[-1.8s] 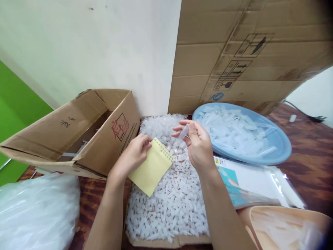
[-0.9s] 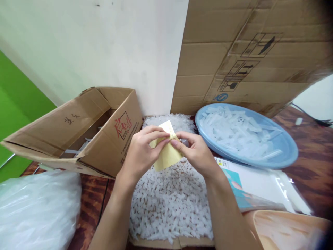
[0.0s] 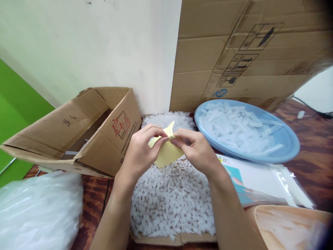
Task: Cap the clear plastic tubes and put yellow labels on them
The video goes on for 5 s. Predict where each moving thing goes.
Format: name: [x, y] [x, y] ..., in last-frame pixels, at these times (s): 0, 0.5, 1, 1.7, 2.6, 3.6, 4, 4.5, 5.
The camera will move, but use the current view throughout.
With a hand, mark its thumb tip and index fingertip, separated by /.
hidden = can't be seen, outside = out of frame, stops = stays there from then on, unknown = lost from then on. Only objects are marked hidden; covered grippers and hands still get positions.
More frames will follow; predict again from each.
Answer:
yellow label sheet: [168, 150] [167, 152] [166, 156] [166, 157] [166, 159] [157, 170] stops
clear plastic tube: hidden hidden hidden [177, 142] [175, 143] [185, 140] hidden hidden hidden
left hand: [166, 137]/[169, 139] [166, 137]/[168, 139] [165, 137]/[167, 139] [172, 140]/[172, 142] [171, 140]/[172, 139] [184, 148]/[189, 135] [189, 151]/[191, 136] [186, 149]/[191, 130] [167, 177]/[173, 171]
right hand: [170, 138]/[173, 149] [170, 138]/[173, 149] [168, 139]/[169, 146] [171, 141]/[162, 133] [171, 142]/[160, 136] [183, 129]/[174, 129] [185, 131]/[183, 126] [205, 128]/[204, 144] [268, 167]/[261, 171]

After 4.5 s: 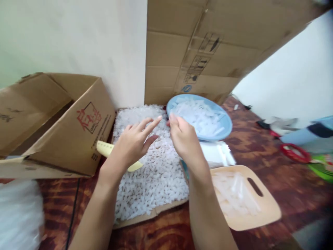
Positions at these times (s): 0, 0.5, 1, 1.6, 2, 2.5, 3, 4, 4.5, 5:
clear plastic tube: hidden hidden hidden [140, 117] [132, 122] [135, 125] [138, 122] [150, 119] [156, 117] [151, 122]
left hand: [157, 135]/[161, 118] [144, 164]/[149, 158] [152, 154]/[149, 151] [129, 119]/[132, 128] [128, 115]/[136, 115] [129, 118]/[138, 122] [138, 118]/[140, 126] [158, 146]/[163, 146] [147, 124]/[145, 120] [145, 127]/[145, 121]
right hand: [171, 115]/[171, 129] [214, 142]/[211, 146] [187, 115]/[191, 113] [142, 116]/[150, 117] [132, 121]/[134, 122] [136, 120]/[136, 124] [137, 118]/[134, 117] [163, 110]/[164, 112] [156, 115]/[152, 120] [147, 120]/[149, 119]

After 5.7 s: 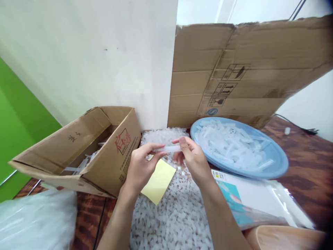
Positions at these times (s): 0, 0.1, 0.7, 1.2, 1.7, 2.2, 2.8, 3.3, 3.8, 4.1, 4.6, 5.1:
yellow label sheet: [159, 181] [159, 181] [159, 181] [159, 181] [159, 181] [159, 181] [159, 181] [141, 178] [170, 162] [161, 151] [169, 146] [183, 151]
clear plastic tube: [171, 148] [170, 149] [177, 149] [183, 162] [178, 159] [178, 160] [182, 161] [201, 152] [188, 150] [185, 154] [187, 152] [191, 150]
small clear plastic cap: [159, 149] [158, 149] [169, 155] hidden hidden hidden hidden hidden hidden hidden hidden hidden
left hand: [166, 151]/[166, 148] [166, 151]/[165, 148] [177, 156]/[173, 157] [184, 169]/[185, 176] [175, 161]/[174, 163] [174, 164]/[176, 168] [179, 164]/[176, 163] [163, 157]/[165, 160] [148, 138]/[149, 138] [148, 137]/[144, 136] [153, 140]/[139, 133] [167, 151]/[168, 143]
right hand: [179, 138]/[173, 143] [173, 145]/[173, 136] [176, 146]/[178, 133] [178, 143]/[168, 158] [187, 137]/[172, 146] [182, 135]/[173, 156] [194, 144]/[188, 155] [196, 134]/[195, 146] [174, 149]/[173, 155] [168, 154]/[170, 157] [168, 148]/[170, 150] [172, 144]/[175, 146]

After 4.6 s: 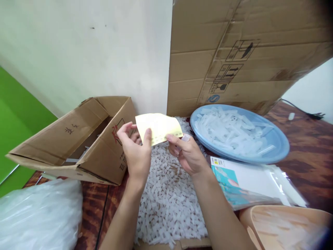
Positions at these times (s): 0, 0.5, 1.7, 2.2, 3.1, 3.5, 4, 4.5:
yellow label sheet: [159, 128] [172, 131] [176, 130] [177, 131] [178, 132] [173, 134] [174, 134] [171, 134]
left hand: [150, 128]/[135, 122] [165, 140]/[165, 131] [160, 138]/[162, 140] [163, 139]/[163, 142] [166, 140]/[164, 143] [163, 138]/[164, 143] [166, 139]/[164, 141] [165, 138]/[163, 139]
right hand: [165, 137]/[167, 138] [169, 132]/[173, 135] [165, 134]/[171, 136] [166, 135]/[171, 137] [167, 138]/[173, 137] [166, 138]/[171, 137] [167, 137]/[172, 136] [167, 137]/[172, 134]

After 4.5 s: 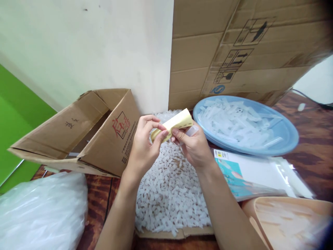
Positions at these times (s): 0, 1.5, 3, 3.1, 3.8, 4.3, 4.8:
yellow label sheet: [175, 124] [179, 123] [175, 125] [175, 125] [167, 124] [167, 125] [164, 129]
clear plastic tube: [191, 131] [192, 131] [191, 132] [191, 132] [172, 140] [171, 140] [173, 138]
left hand: [167, 130]/[166, 131] [168, 130]/[167, 134] [165, 132]/[164, 136] [165, 131]/[164, 136] [169, 136]/[167, 140] [169, 137]/[168, 140] [168, 134]/[172, 130]
right hand: [169, 129]/[175, 126] [170, 128]/[176, 128] [168, 130]/[173, 130] [169, 129]/[175, 128] [163, 138]/[167, 142] [164, 139]/[166, 143] [163, 137]/[157, 132]

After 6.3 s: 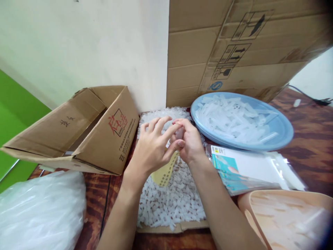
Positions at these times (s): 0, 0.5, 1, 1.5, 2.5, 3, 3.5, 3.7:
clear plastic tube: hidden hidden hidden hidden hidden [229, 104] [157, 131] [161, 131]
left hand: [183, 142]/[180, 125] [179, 140]/[179, 128] [178, 140]/[177, 131] [156, 126]/[156, 133] [158, 162]/[156, 156] [156, 146]/[159, 146] [152, 129]/[149, 119] [153, 128]/[151, 121]
right hand: [176, 122]/[179, 126] [174, 125]/[179, 125] [172, 128]/[176, 127] [167, 118]/[166, 126] [206, 119]/[209, 115] [219, 109]/[219, 103] [155, 133]/[158, 133] [160, 131]/[163, 133]

